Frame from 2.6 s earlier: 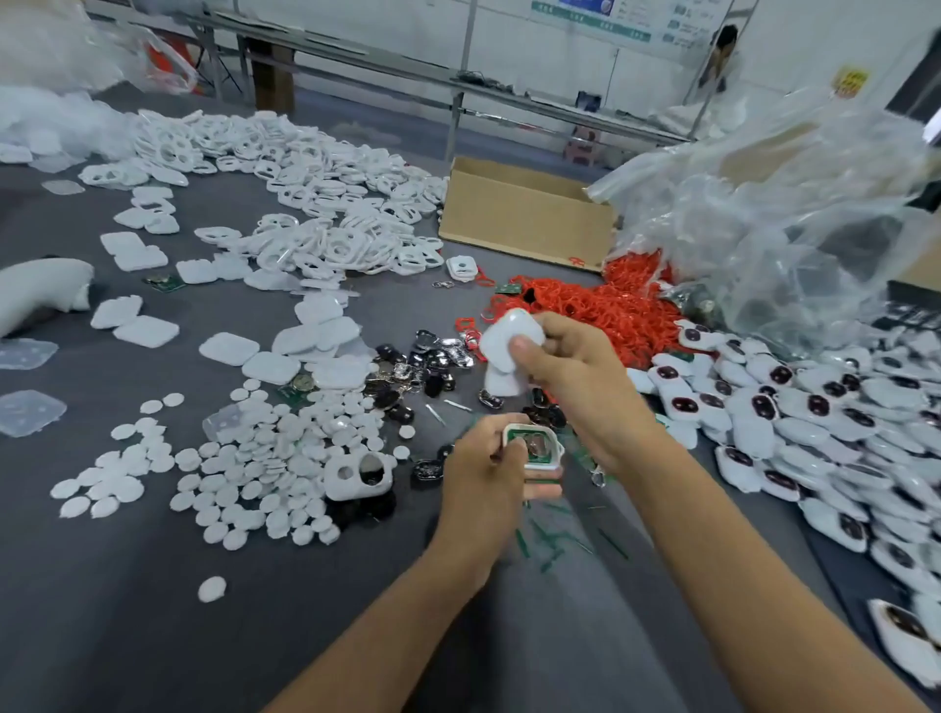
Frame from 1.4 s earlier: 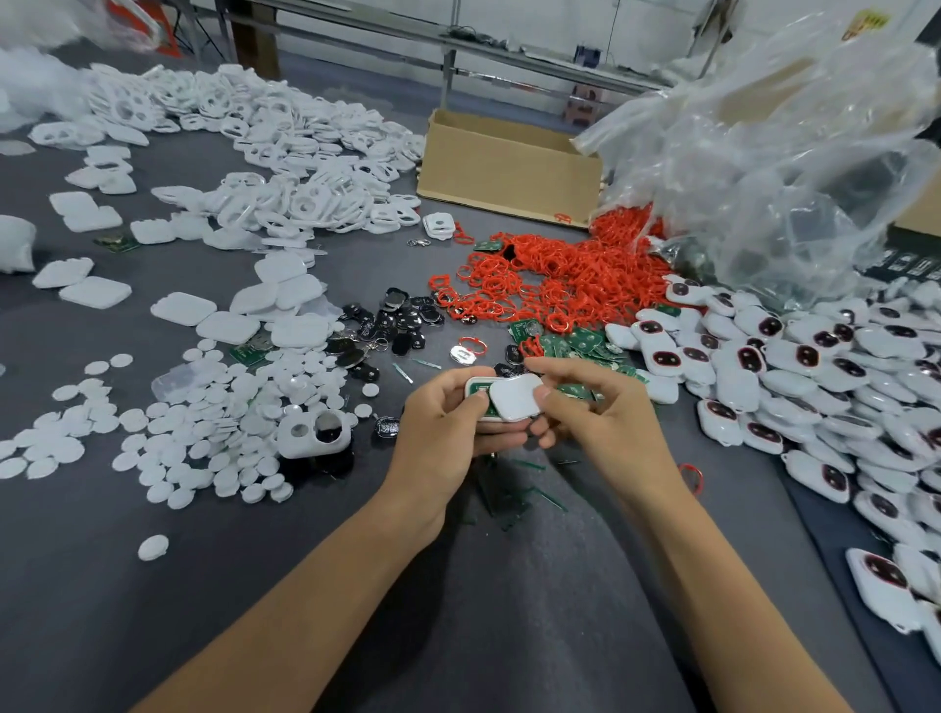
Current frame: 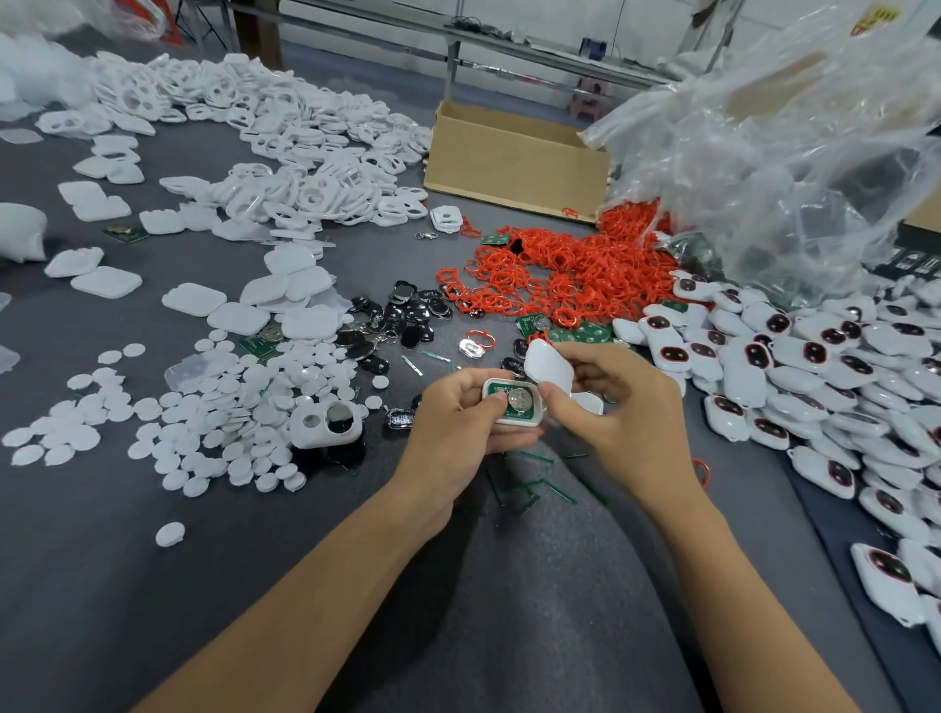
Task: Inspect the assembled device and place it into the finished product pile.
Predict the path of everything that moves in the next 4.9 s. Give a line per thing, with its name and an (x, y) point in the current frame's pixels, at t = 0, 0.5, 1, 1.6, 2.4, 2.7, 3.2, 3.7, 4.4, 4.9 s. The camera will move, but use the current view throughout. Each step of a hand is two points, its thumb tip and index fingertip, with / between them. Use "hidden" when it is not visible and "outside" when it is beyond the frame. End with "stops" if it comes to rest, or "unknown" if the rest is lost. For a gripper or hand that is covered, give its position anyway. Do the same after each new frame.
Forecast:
white device casing with green circuit board: (513, 401) (512, 399) (511, 401) (505, 404) (509, 408) (507, 408) (508, 396) (532, 412) (518, 384) (531, 389)
white back cover: (547, 366) (544, 368) (539, 370) (522, 393) (512, 402) (509, 403) (508, 393) (532, 409) hidden hidden
left hand: (502, 398)/(521, 384) (499, 395)/(518, 382) (496, 395)/(515, 382) (483, 378)/(514, 376) (495, 386)/(518, 391) (490, 386)/(518, 384) (500, 379)/(509, 378) (530, 400)/(538, 390) (508, 389)/(520, 348) (525, 410)/(531, 357)
right hand: (541, 387)/(548, 348) (536, 393)/(541, 366) (537, 392)/(534, 374) (514, 418)/(518, 375) (510, 424)/(503, 383) (504, 426)/(500, 381) (510, 403)/(513, 366) (545, 405)/(534, 397) (530, 394)/(528, 362) (538, 402)/(531, 382)

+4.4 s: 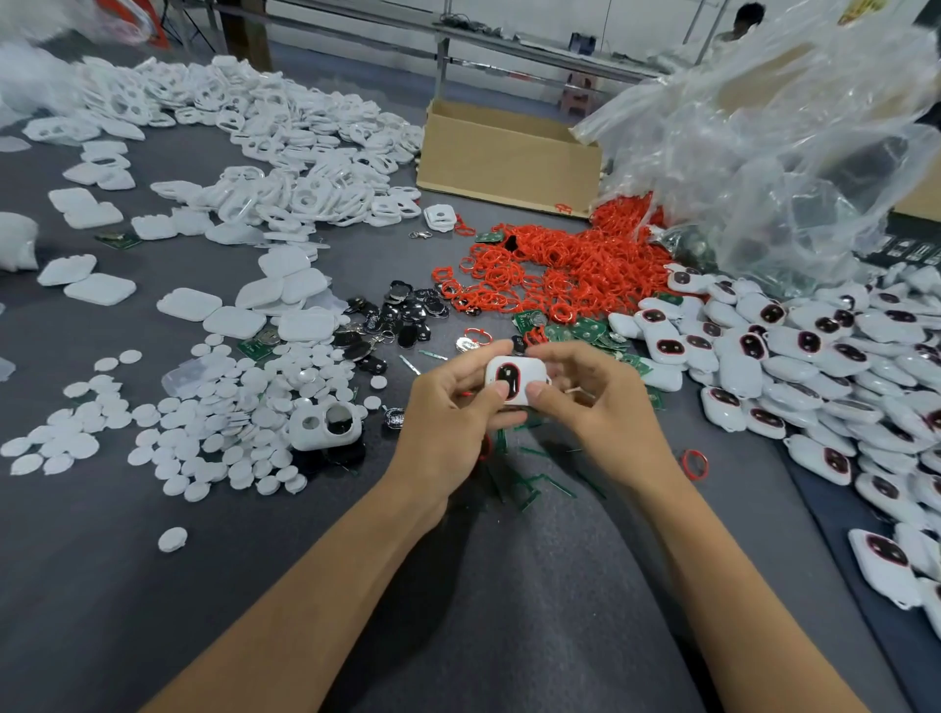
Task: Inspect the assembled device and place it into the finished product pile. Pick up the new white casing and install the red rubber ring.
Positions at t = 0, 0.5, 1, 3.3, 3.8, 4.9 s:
white device casing with green circuit board: (516, 381) (530, 385) (728, 300) hidden hidden hidden
white front casing with two holes: hidden hidden hidden (400, 228) (467, 326) (484, 352)
bunch of white front casings: hidden hidden hidden (439, 315) (405, 314) (405, 314)
left hand: (506, 386)/(518, 345) (524, 406)/(528, 354) (500, 385)/(495, 343) (480, 361)/(493, 360) (437, 323)/(466, 331) (483, 344)/(483, 369)
right hand: (528, 391)/(525, 359) (537, 398)/(529, 378) (725, 330)/(722, 315) (407, 245)/(409, 258) (484, 307)/(477, 341) (518, 369)/(518, 348)

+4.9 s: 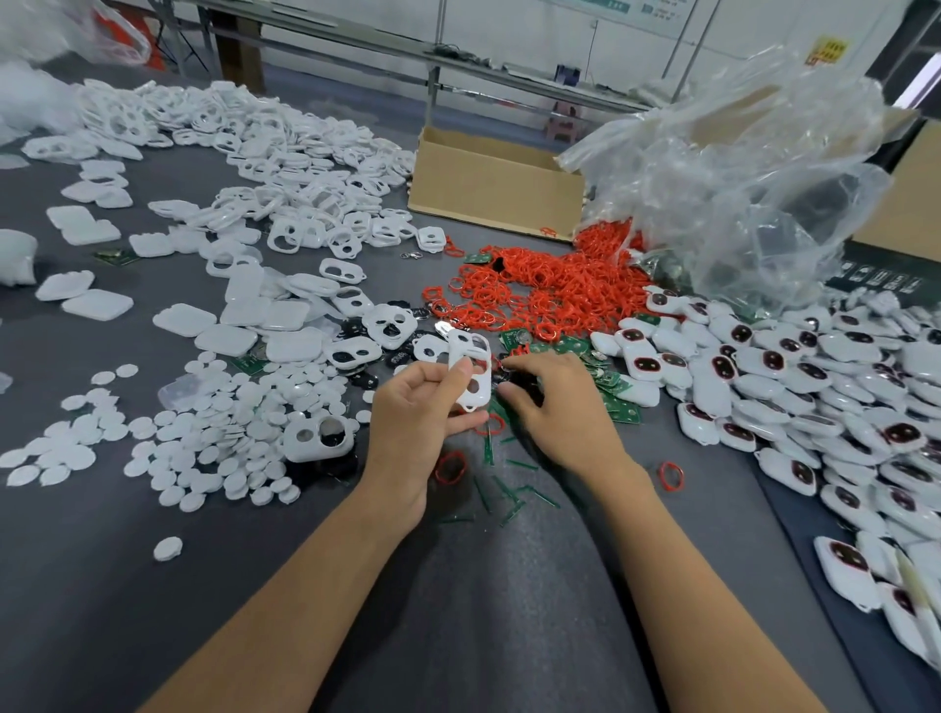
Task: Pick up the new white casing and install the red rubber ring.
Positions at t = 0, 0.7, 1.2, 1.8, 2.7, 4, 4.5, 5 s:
white front casing with two holes: (470, 369) (450, 380) (454, 391) (460, 391) (460, 386) (469, 396) (472, 391) (470, 389)
red rubber ring: (493, 423) (482, 427) (486, 378) (484, 372) (474, 370) stops
left hand: (469, 361)/(470, 385) (442, 364)/(444, 359) (463, 375)/(480, 361) (470, 369)/(481, 365) (466, 382)/(459, 339) (465, 376)/(486, 374) (458, 369)/(483, 362) (475, 375)/(491, 361)
right hand: (503, 386)/(503, 365) (485, 426)/(488, 417) (495, 386)/(490, 377) (479, 391)/(474, 358) (480, 378)/(480, 353) (476, 389)/(472, 363) (481, 375)/(463, 355) (480, 363)/(459, 370)

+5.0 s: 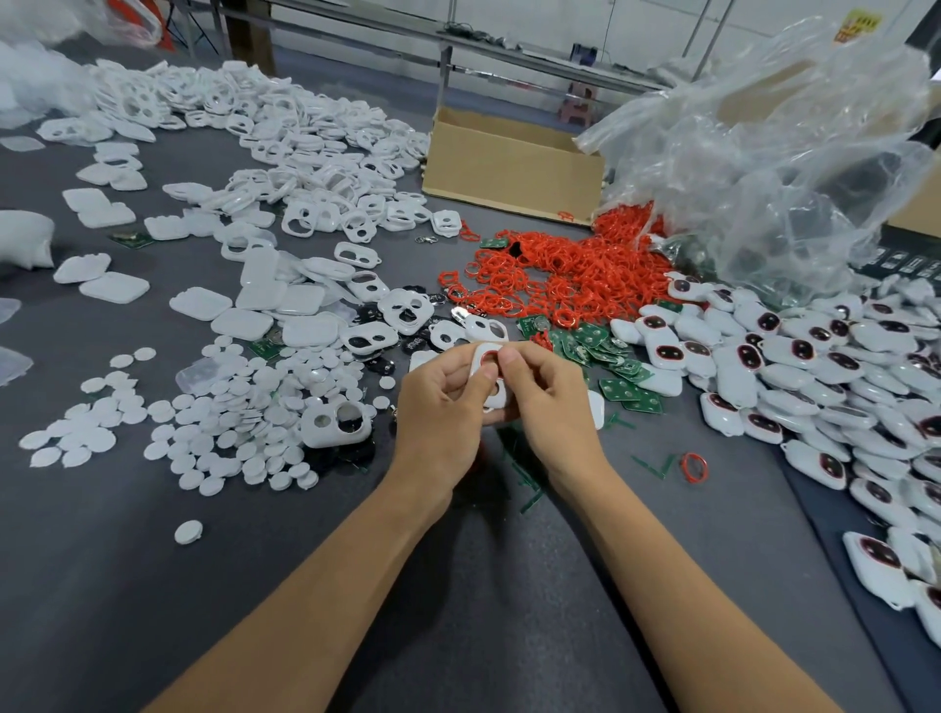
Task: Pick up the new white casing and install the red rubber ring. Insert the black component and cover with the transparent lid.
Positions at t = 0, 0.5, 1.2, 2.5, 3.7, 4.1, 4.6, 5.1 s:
white front casing with two holes: (490, 376) (493, 382) (462, 377) (481, 384) (468, 381) (479, 380) (472, 379) (494, 359)
red rubber ring: (490, 362) (478, 363) (462, 365) hidden hidden hidden hidden (494, 347)
black oval insert: hidden hidden (517, 371) (486, 369) (477, 372) (491, 370) (493, 359) (494, 347)
left hand: (495, 362)/(513, 348) (518, 389)/(521, 344) (464, 376)/(476, 364) (489, 390)/(503, 365) (459, 357)/(479, 362) (475, 362)/(493, 357) (476, 374)/(493, 353) (478, 361)/(483, 325)
right hand: (500, 350)/(478, 357) (495, 349)/(492, 379) (513, 375)/(511, 364) (498, 384)/(480, 356) (479, 388)/(467, 360) (488, 378)/(490, 362) (488, 379)/(479, 359) (511, 356)/(495, 345)

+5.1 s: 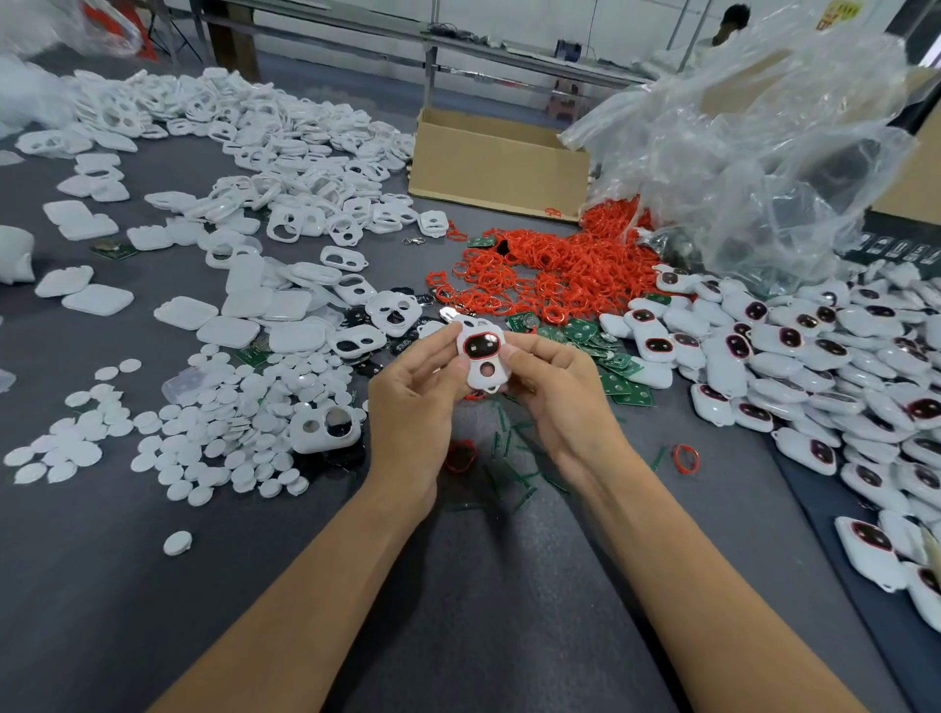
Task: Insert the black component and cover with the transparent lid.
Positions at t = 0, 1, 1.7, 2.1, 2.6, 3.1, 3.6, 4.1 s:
white front casing with two holes: (482, 357) (487, 394) (472, 383) (463, 376) (472, 377) stops
red rubber ring: (482, 345) (482, 381) (462, 375) (451, 371) (461, 370) (459, 372) stops
black oval insert: (482, 345) (482, 381) (462, 375) (451, 371) (461, 370) (459, 372) stops
left hand: (466, 360)/(469, 323) (483, 382)/(503, 382) (467, 386)/(469, 396) (454, 367)/(452, 361) (462, 370)/(479, 375) (459, 371)/(479, 380) (464, 376)/(490, 373) (476, 386)/(484, 370)
right hand: (499, 353)/(484, 344) (498, 305)/(489, 339) (380, 332)/(370, 333) (490, 377)/(489, 375) (484, 384)/(483, 385) (484, 387)/(484, 389) (497, 385)/(482, 374) (539, 349)/(527, 343)

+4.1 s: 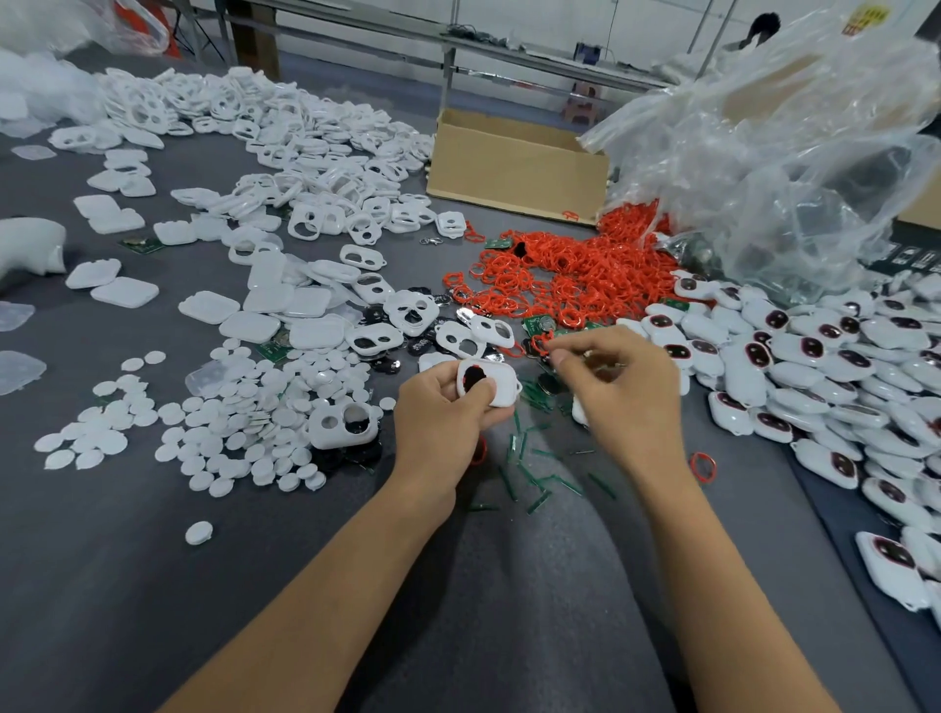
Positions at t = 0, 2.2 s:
right hand: (556, 352)/(545, 346) (415, 299)/(416, 265)

